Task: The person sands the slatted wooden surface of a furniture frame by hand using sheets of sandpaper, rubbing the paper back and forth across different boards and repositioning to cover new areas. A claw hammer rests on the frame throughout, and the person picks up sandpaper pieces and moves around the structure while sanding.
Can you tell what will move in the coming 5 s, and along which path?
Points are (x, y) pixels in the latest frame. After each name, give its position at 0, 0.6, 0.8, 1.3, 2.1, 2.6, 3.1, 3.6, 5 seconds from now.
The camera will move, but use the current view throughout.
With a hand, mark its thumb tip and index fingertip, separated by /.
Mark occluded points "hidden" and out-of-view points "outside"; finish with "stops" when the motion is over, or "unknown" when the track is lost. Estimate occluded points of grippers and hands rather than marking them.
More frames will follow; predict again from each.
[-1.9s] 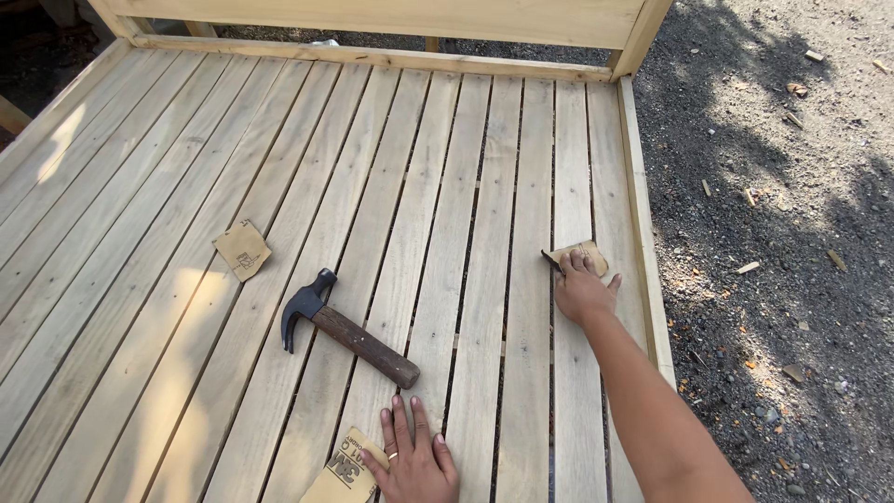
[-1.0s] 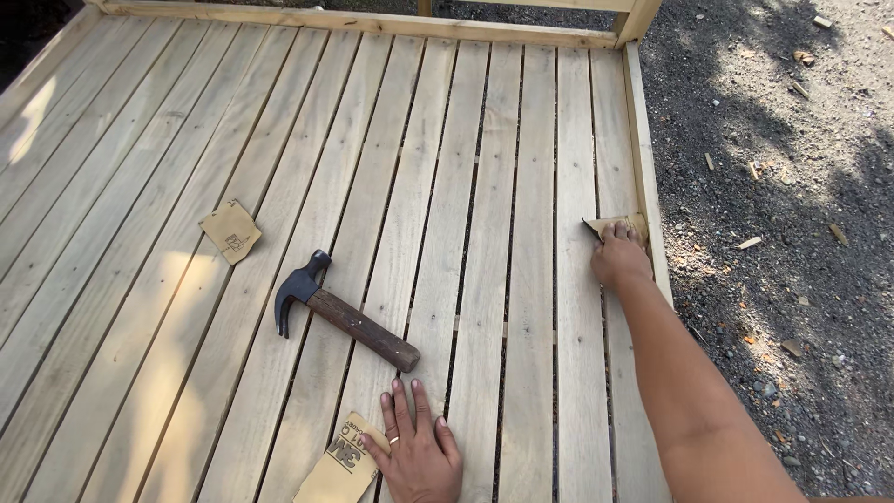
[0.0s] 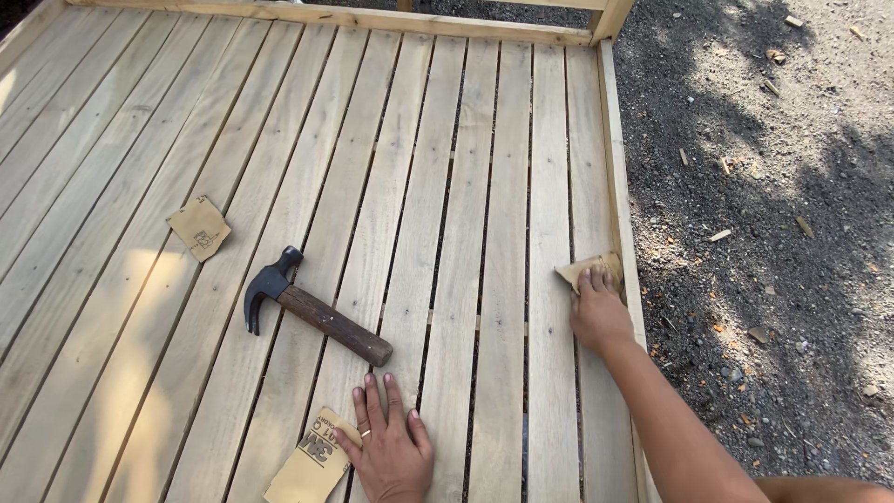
folded black and tan sandpaper: (592, 274) (591, 222) (592, 286) (596, 269) (510, 343) (457, 387) (579, 279) (798, 245) outside
left hand: (410, 412)/(385, 373) (414, 421)/(388, 378) (417, 410)/(390, 371) (415, 418)/(387, 375) (418, 412)/(392, 371) (417, 383)/(388, 343) (462, 306)/(449, 270) (689, 279)/(676, 219) (709, 301)/(710, 242)
right hand: (564, 279)/(581, 249) (565, 221)/(588, 192) (566, 291)/(584, 259) (574, 269)/(592, 235) (496, 368)/(492, 325) (444, 425)/(435, 370) (579, 283)/(567, 291) (778, 258)/(808, 201) outside

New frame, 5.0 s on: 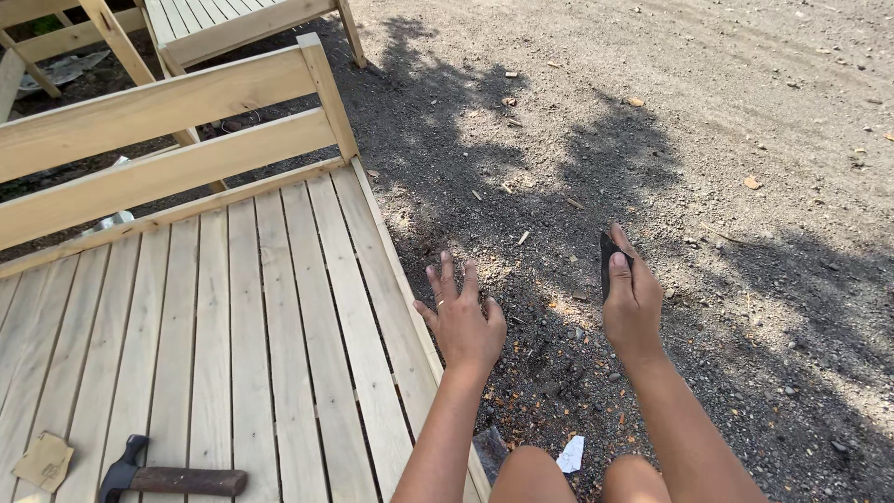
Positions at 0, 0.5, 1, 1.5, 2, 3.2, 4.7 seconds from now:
folded black and tan sandpaper: (610, 265) (581, 244) (493, 225) (436, 235) (393, 302) outside outside
left hand: (488, 303)/(469, 264) (466, 294)/(441, 263) (413, 290)/(370, 261) (414, 376)/(340, 371) (420, 488)/(335, 490) outside outside
right hand: (616, 250)/(613, 226) (594, 221)/(576, 211) (497, 184)/(469, 185) (427, 173)/(392, 214) (362, 249)/(338, 285) outside (242, 495)/(222, 447)

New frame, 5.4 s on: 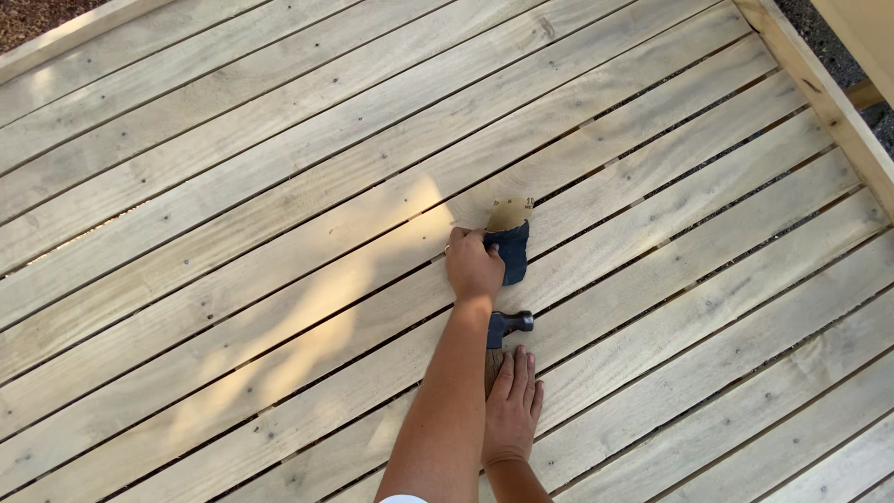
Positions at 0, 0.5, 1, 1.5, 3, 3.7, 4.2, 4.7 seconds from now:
claw hammer with wooden handle: (494, 356) (502, 339) (525, 419) hidden outside outside outside outside
folded black and tan sandpaper: (508, 253) (482, 354) outside outside outside outside outside outside
rectangular tan 3M sandpaper: (449, 443) (494, 391) hidden hidden outside outside hidden hidden
small square tan sandpaper: (508, 217) (448, 321) outside outside outside outside hidden hidden
left hand: (497, 237)/(490, 223) (468, 349)/(464, 356) outside outside outside outside outside outside
right hand: (462, 372)/(516, 327) (472, 369)/(522, 315) (508, 388)/(548, 367) outside outside outside outside outside

